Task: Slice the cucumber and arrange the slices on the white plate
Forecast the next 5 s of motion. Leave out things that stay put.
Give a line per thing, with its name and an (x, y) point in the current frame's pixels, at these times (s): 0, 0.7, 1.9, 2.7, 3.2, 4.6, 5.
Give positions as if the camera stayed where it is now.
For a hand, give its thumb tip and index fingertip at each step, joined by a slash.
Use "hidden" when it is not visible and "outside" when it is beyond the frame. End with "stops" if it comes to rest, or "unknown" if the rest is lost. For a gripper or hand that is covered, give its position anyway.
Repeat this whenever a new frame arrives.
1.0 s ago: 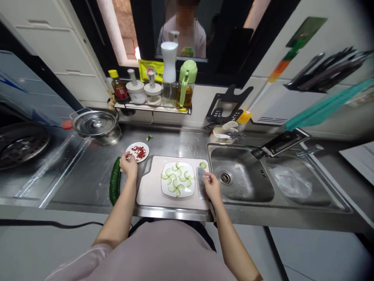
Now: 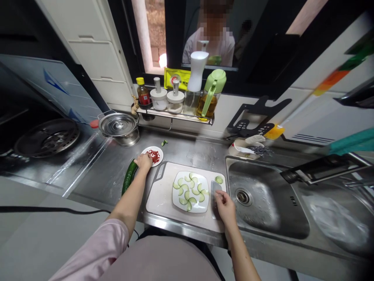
small red chili piece: hidden (169, 161) (189, 174) (191, 176) (191, 177) hidden hidden
left hand: (150, 157)/(151, 157) (170, 158)/(168, 157) (185, 175)/(186, 172) (189, 178)/(189, 176) (189, 178)/(189, 176) (147, 158)/(148, 156) (148, 155)/(150, 155)
right hand: (216, 194)/(215, 192) (204, 177)/(202, 176) (195, 177)/(194, 178) (193, 178)/(193, 179) (193, 178)/(193, 179) (206, 181)/(205, 181) (206, 185)/(205, 186)

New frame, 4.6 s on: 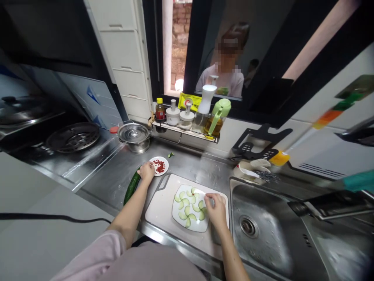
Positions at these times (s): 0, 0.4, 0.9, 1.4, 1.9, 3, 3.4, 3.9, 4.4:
small red chili piece: hidden hidden hidden (198, 184) (207, 193) hidden hidden (201, 207) (201, 208)
left hand: (153, 166)/(154, 165) (154, 164)/(155, 165) (156, 160)/(158, 162) (195, 180)/(196, 180) (203, 192)/(204, 193) (197, 204)/(196, 203) (199, 207)/(197, 205) stops
right hand: (207, 197)/(206, 198) (206, 201)/(206, 203) (211, 206)/(209, 207) (208, 190)/(206, 191) (210, 195)/(208, 197) (204, 209)/(202, 211) stops

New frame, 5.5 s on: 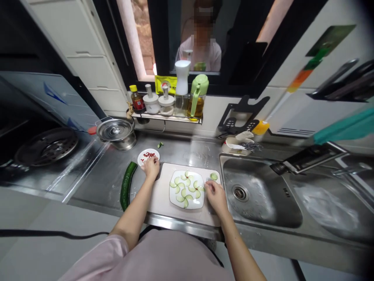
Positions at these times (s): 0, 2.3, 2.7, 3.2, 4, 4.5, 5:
small red chili piece: hidden hidden hidden hidden (177, 170) (180, 176) (181, 185)
left hand: (158, 161)/(158, 159) (145, 156)/(146, 155) (146, 153)/(147, 157) (148, 152)/(148, 155) (174, 171)/(175, 168) (180, 179)/(179, 176) (181, 185)/(179, 184)
right hand: (207, 185)/(205, 185) (205, 190)/(204, 191) (205, 191)/(204, 192) (197, 183)/(195, 184) (184, 175)/(182, 174) (181, 177)/(180, 180) (185, 184)/(184, 186)

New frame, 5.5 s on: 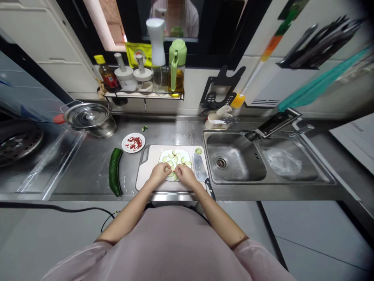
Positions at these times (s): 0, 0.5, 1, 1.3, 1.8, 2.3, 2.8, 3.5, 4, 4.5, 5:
left hand: (170, 170)/(170, 169) (171, 171)/(171, 170) (172, 171)/(172, 171) (172, 171)/(172, 171) (173, 171)/(172, 171) (173, 171)/(172, 171) (170, 168)/(169, 168) (165, 178)/(165, 180) (166, 176)/(168, 177) (171, 175)/(170, 178) (171, 173)/(169, 176)
right hand: (177, 170)/(176, 172) (176, 171)/(176, 173) (176, 171)/(176, 174) (176, 171)/(176, 174) (177, 171)/(177, 172) (176, 171)/(176, 172) (181, 167)/(180, 168) (164, 185)/(164, 184) (168, 181)/(167, 181) (172, 175)/(172, 176) (171, 174)/(171, 175)

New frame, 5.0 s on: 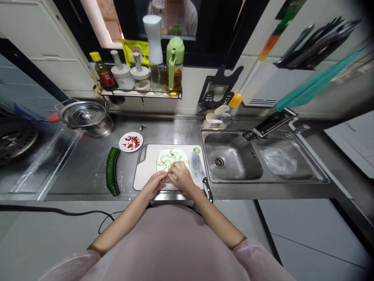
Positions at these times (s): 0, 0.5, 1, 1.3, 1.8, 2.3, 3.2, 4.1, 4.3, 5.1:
small red chili piece: hidden (167, 171) (167, 170) (167, 162) stops
left hand: (169, 172)/(167, 175) (168, 171)/(166, 172) (167, 170)/(166, 172) (160, 163)/(158, 163) (161, 161)/(161, 160) (161, 161)/(161, 161) (162, 161)/(162, 161) (153, 166)/(150, 163) (158, 172)/(155, 167) (159, 173)/(158, 168)
right hand: (169, 173)/(169, 174) (170, 171)/(169, 172) (169, 169)/(168, 172) (169, 162)/(168, 164) (165, 161)/(166, 162) (165, 161)/(165, 162) (166, 160)/(166, 161) (195, 170)/(194, 166) (190, 173)/(190, 168) (193, 173)/(192, 168)

